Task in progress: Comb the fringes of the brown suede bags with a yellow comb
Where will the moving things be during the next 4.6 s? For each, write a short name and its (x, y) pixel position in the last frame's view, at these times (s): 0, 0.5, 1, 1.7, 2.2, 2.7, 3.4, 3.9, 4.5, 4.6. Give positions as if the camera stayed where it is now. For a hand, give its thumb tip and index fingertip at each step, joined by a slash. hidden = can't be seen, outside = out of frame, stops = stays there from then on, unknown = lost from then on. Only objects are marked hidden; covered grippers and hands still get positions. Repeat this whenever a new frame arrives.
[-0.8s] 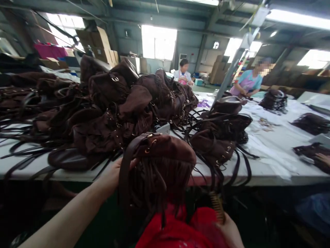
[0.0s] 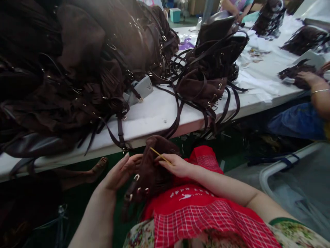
yellow comb: (160, 156) (164, 155) (167, 154) (189, 145) (183, 144) (182, 160) (198, 154) (182, 146) (165, 167) (166, 169)
brown suede fringed bag: (152, 169) (154, 167) (162, 171) (168, 177) (172, 182) (171, 183) (162, 175) (161, 174) (149, 187) (149, 188)
left hand: (136, 157)/(149, 157) (152, 150)/(152, 149) (152, 163)/(155, 160) (183, 156)/(185, 164) (188, 166)/(194, 173) (190, 171)/(194, 180) (173, 155)/(174, 159) (167, 148)/(167, 155) (157, 152)/(157, 157) (159, 154)/(160, 158)

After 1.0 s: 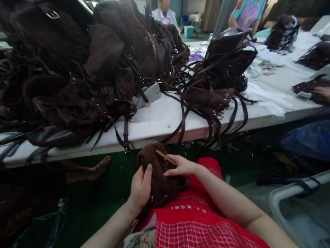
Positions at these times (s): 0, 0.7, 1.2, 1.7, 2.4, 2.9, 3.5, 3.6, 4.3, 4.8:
yellow comb: (167, 158) (189, 152) (184, 150) (181, 167) (197, 161) (182, 152) (163, 171) (164, 173) (166, 175) (169, 169)
brown suede fringed bag: (160, 176) (164, 182) (168, 188) (167, 189) (159, 179) (158, 177) (144, 189) (144, 190) (141, 189) (147, 192)
left hand: (150, 165)/(154, 163) (183, 163)/(184, 171) (187, 173)/(192, 182) (187, 179)/(191, 189) (172, 160)/(172, 164) (166, 152)/(166, 160) (156, 155)/(156, 160) (159, 157)/(159, 161) (156, 154)/(153, 164) (162, 161)/(164, 162)
right hand: (164, 173)/(164, 165) (183, 166)/(184, 167) (181, 160)/(184, 155) (189, 173)/(189, 173) (188, 184)/(189, 163) (181, 172)/(175, 155) (172, 187)/(168, 180) (173, 190)/(169, 184) (172, 187)/(172, 185) (179, 189)/(174, 183)

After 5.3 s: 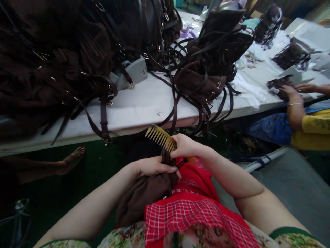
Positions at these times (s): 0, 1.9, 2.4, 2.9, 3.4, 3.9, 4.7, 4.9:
yellow comb: (161, 138) (196, 132) (144, 138) (146, 164) (142, 169) (168, 141) (155, 160) (155, 156)
brown suede fringed bag: (147, 192) hidden (140, 179) (140, 185) (135, 165) (149, 179) (147, 182) (146, 183)
right hand: (172, 153)/(171, 148) (186, 147)/(188, 141) (144, 149)/(139, 147) (151, 176)/(153, 173) (147, 189)/(155, 180) (168, 159)/(168, 159) (167, 161)/(167, 161) (165, 160)/(166, 161)

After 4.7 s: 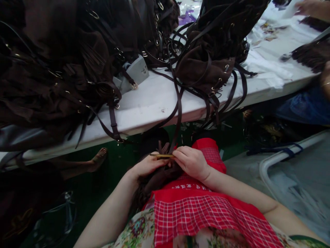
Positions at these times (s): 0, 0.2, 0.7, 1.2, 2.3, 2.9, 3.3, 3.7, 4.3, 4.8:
yellow comb: (163, 156) (163, 153) (166, 150) (167, 151) (181, 139) (170, 151) (167, 163) (170, 156) (171, 154) (176, 133)
left hand: (171, 162)/(172, 166) (173, 160)/(171, 168) (170, 156)/(169, 166) (168, 155)/(167, 166) (165, 153)/(164, 165) (165, 136)/(162, 145) (166, 137)/(164, 148) (165, 136)/(165, 143) (160, 133)/(156, 124) (187, 164)/(192, 166)
right hand: (174, 157)/(174, 157) (173, 156)/(174, 157) (178, 153)/(175, 152) (178, 151)/(174, 151) (183, 147)/(184, 145) (175, 165)/(177, 159) (177, 173)/(176, 167) (182, 165)/(179, 164) (179, 172)/(176, 167) (185, 150)/(182, 146)

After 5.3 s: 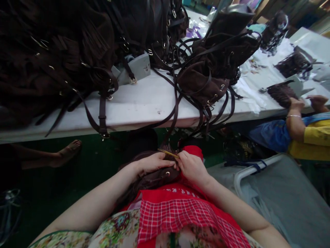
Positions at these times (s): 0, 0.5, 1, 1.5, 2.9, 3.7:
yellow comb: (169, 154) (187, 139) (172, 156) (184, 143) (166, 159) (159, 149)
brown suede fringed bag: (150, 178) (148, 173) (147, 175) (147, 174) (144, 169) hidden
left hand: (177, 164)/(178, 168) (176, 159)/(173, 167) (176, 164)/(176, 168) (175, 161)/(175, 166) (171, 163)/(174, 162) unknown
right hand: (178, 159)/(178, 161) (192, 148)/(191, 154) (180, 163)/(180, 166) (188, 152)/(188, 156) (178, 162)/(178, 163) (160, 172)/(156, 152)

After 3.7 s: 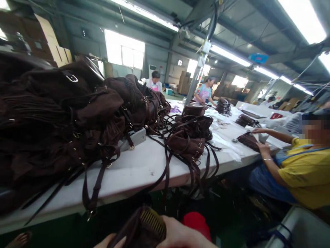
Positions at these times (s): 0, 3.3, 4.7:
yellow comb: (153, 224) (192, 163) (180, 177)
brown suede fringed bag: hidden (142, 167) (156, 213)
right hand: outside/(149, 232) (186, 171)/(187, 174) (176, 187)/(176, 182)

